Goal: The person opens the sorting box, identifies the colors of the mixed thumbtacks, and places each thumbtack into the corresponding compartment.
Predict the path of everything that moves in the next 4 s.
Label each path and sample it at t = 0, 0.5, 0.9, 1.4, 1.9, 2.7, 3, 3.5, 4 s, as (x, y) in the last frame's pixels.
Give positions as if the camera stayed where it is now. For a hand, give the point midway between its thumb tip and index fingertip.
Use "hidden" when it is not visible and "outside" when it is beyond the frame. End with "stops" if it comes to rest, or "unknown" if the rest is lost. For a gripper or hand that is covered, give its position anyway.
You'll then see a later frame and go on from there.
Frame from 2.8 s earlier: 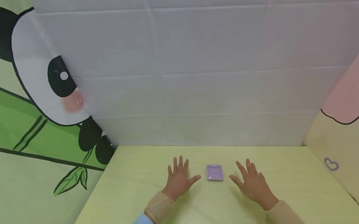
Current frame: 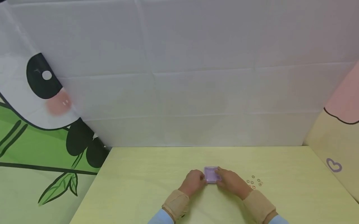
right hand: (211, 175) (211, 173) (210, 167) (210, 162) (210, 158) (209, 157) (211, 156) (229, 158) (252, 169)

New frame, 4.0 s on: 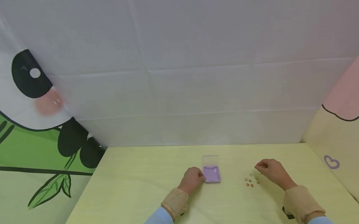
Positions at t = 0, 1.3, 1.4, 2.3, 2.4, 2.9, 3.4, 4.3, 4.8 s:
purple sorting box with clear lid: (211, 171) (211, 176) (211, 176) (212, 170) (212, 170) (213, 170) (212, 170) (211, 177) (210, 180)
small pink thumbtack: hidden (261, 188) (261, 188) (255, 163) (256, 161) (259, 157) (255, 157) (242, 169) (232, 175)
left hand: (199, 178) (197, 182) (198, 183) (199, 177) (199, 177) (200, 176) (200, 177) (198, 184) (197, 187)
right hand: (249, 168) (255, 186) (256, 186) (250, 163) (251, 161) (254, 158) (250, 158) (237, 170) (228, 174)

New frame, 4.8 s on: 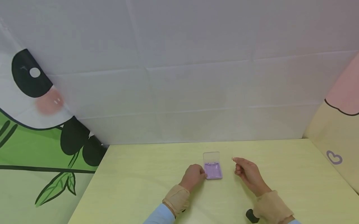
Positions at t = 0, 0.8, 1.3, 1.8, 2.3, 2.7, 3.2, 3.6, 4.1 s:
purple sorting box with clear lid: (213, 168) (213, 164) (213, 161) (214, 161) (213, 161) (211, 167) (209, 178) (209, 181) (209, 177)
small pink thumbtack: (233, 159) (224, 158) (219, 156) (216, 156) (211, 158) (208, 165) (205, 176) (205, 179) (206, 175)
left hand: (200, 175) (201, 171) (201, 168) (202, 168) (202, 168) (200, 175) (196, 185) (196, 187) (197, 184)
right hand: (229, 159) (218, 158) (214, 156) (211, 156) (207, 158) (205, 166) (202, 176) (201, 180) (202, 177)

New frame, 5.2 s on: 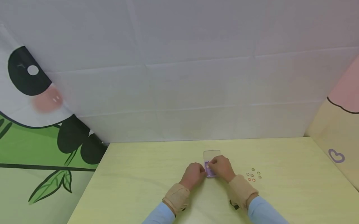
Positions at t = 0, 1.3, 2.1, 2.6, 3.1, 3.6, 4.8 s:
purple sorting box with clear lid: (211, 167) (210, 178) (207, 184) (208, 178) (210, 171) (210, 172) (209, 176)
small blue thumbtack: (260, 177) (260, 177) (260, 177) (257, 196) (258, 185) (258, 181) (261, 180)
left hand: (200, 174) (196, 184) (193, 189) (195, 184) (197, 178) (197, 178) (196, 182)
right hand: (205, 164) (245, 181) (254, 201) (253, 192) (255, 185) (253, 180) (256, 178)

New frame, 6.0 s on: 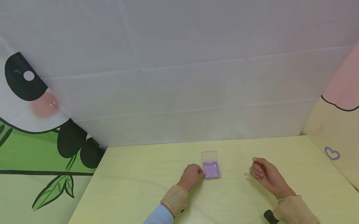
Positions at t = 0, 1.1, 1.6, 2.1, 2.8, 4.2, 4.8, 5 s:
purple sorting box with clear lid: (210, 167) (211, 163) (211, 163) (212, 164) (211, 164) (211, 154) stops
small blue thumbtack: (254, 159) (234, 158) (227, 160) (219, 160) (212, 161) (209, 153) stops
left hand: (198, 174) (199, 171) (199, 171) (200, 171) (199, 172) (201, 162) stops
right hand: (252, 163) (229, 158) (221, 160) (213, 160) (208, 161) (205, 153) stops

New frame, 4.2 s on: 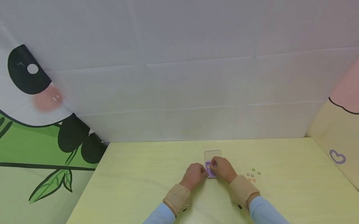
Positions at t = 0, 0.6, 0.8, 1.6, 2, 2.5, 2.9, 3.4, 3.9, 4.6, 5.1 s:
purple sorting box with clear lid: (212, 167) (212, 167) (212, 167) (211, 174) stops
small blue thumbtack: (210, 166) (210, 165) (209, 165) (208, 174) stops
small green thumbtack: (259, 173) (259, 173) (259, 173) (259, 173) (259, 173) (259, 173) (259, 173) (259, 173) (260, 187) stops
left hand: (201, 174) (201, 174) (200, 174) (198, 181) stops
right hand: (207, 165) (206, 165) (206, 165) (206, 171) (217, 171) (244, 177) (258, 181) stops

